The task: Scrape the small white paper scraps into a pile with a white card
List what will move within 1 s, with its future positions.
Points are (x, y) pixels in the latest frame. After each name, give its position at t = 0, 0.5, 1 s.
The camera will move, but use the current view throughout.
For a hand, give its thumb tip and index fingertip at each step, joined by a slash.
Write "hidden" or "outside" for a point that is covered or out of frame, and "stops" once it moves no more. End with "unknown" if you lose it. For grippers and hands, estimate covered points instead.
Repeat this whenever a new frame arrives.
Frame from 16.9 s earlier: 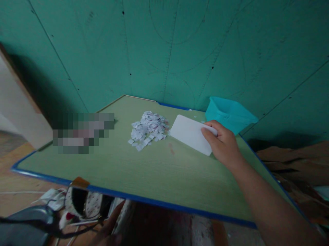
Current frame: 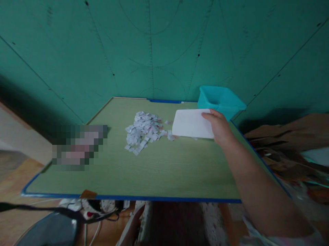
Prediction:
white card: (193, 124) (181, 122) (191, 130)
right hand: (203, 114)/(202, 115) (191, 118)/(190, 119) (199, 118)/(200, 118)

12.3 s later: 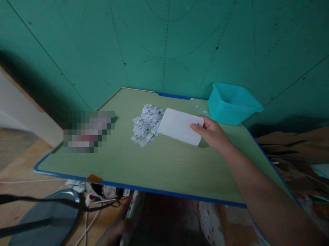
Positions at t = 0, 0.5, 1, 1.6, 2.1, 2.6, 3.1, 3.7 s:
white card: (181, 126) (183, 130) (186, 129) (183, 132) (184, 130) (184, 133) (184, 133) (181, 137)

